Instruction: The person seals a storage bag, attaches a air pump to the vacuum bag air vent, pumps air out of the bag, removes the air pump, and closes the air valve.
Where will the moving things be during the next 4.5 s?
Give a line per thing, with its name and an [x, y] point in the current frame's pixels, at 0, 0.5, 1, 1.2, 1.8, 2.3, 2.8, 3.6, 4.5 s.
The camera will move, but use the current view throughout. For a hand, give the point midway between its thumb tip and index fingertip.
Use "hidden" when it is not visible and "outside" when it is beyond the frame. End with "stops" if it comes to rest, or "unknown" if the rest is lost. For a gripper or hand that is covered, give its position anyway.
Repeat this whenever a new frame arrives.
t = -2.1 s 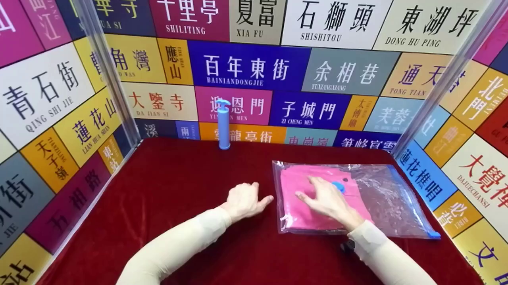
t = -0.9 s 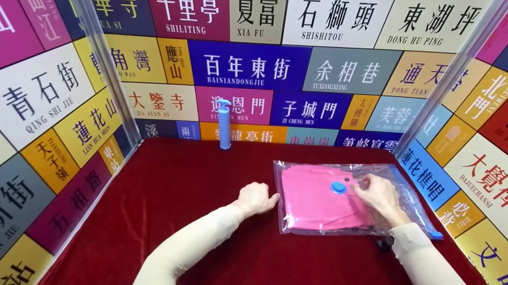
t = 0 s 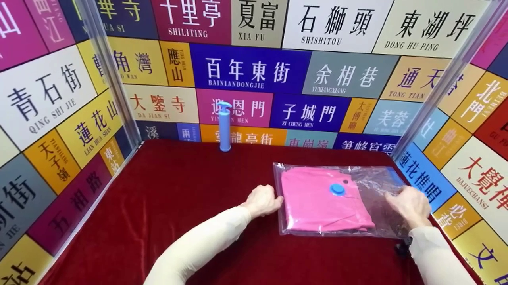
clear vacuum bag with pink cloth: [349, 201] [349, 201] [349, 201] [349, 200] [348, 200] [340, 200] [328, 199] [306, 199] [280, 198]
small blue sealing clip: hidden hidden hidden hidden hidden hidden [408, 235] [386, 237] [358, 237]
round blue valve cap: [337, 189] [337, 189] [337, 189] [337, 189] [336, 189] [330, 189] [318, 188] [298, 187] [274, 185]
left hand: [282, 198] [282, 200] [284, 202] [283, 201] [282, 202] [275, 203] [262, 202] [242, 199] [216, 198]
right hand: [396, 192] [405, 198] [408, 201] [407, 201] [414, 204] [409, 199] [398, 200] [375, 201] [350, 202]

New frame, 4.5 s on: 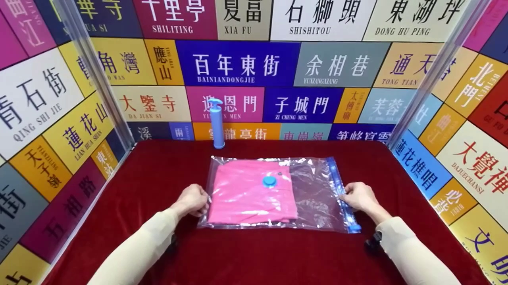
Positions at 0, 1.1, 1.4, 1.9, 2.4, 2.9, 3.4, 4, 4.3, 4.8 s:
clear vacuum bag with pink cloth: [275, 193] [255, 193] [255, 194] [253, 193] [251, 192] [252, 192] [250, 192] [246, 192] stops
small blue sealing clip: [354, 228] [331, 228] [330, 227] [328, 212] [325, 202] [321, 198] [313, 189] [297, 174] stops
round blue valve cap: [269, 180] [249, 180] stops
left hand: [211, 197] [189, 194] [203, 186] [268, 196] [315, 204] [321, 199] [314, 195] [301, 181] [296, 183] [298, 185]
right hand: [346, 193] [325, 193] [325, 192] [325, 184] [322, 178] [326, 177] [326, 170] [308, 172] [306, 173] [302, 175]

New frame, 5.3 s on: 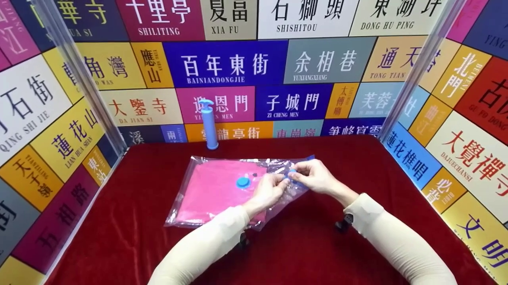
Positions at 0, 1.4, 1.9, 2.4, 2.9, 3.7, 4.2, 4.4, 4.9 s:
small blue sealing clip: [291, 175] [294, 177] [295, 177] [300, 178] stops

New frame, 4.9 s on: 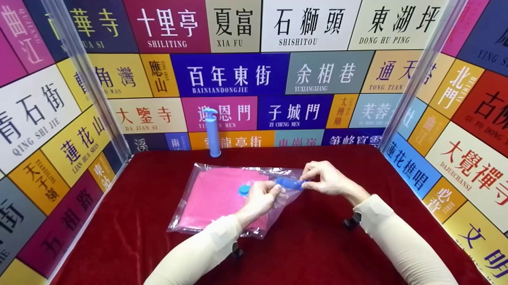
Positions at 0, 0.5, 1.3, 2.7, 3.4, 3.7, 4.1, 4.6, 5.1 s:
small blue sealing clip: [303, 183] [304, 181] [304, 178] [305, 176] [306, 174] [307, 173] [308, 173] [310, 172] [312, 171]
left hand: [287, 186] [283, 186] [280, 185] [277, 187] [276, 186] [274, 187] [273, 188] stops
right hand: [305, 182] [305, 179] [307, 176] [308, 174] [308, 173] [309, 172] [311, 170] [314, 168] [314, 168]

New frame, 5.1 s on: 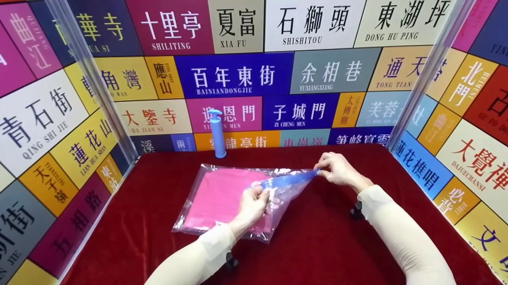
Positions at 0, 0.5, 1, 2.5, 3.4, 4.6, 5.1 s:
clear vacuum bag with pink cloth: [245, 199] [244, 199] [244, 199] [246, 200] [252, 201] [260, 200] [261, 200]
small blue sealing clip: [317, 171] [318, 170] [318, 169] [321, 169] [318, 168] [317, 162] [319, 161]
left hand: [275, 192] [274, 192] [274, 191] [287, 195] [292, 205] [200, 189] [194, 200]
right hand: [320, 168] [321, 167] [321, 166] [314, 172] [318, 180] [322, 182] [324, 181]

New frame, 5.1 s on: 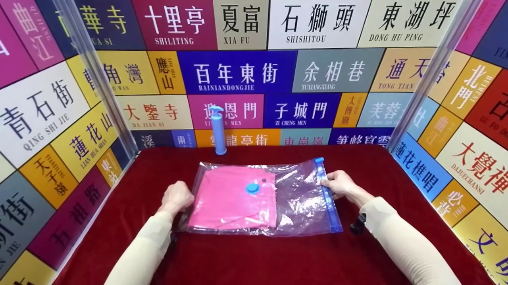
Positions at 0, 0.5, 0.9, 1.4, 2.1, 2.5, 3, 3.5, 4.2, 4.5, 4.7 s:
left hand: [193, 196] [195, 199] [203, 194] [243, 175] [265, 183] stops
right hand: [323, 181] [329, 184] [331, 184] [313, 176] [275, 181] [263, 188] stops

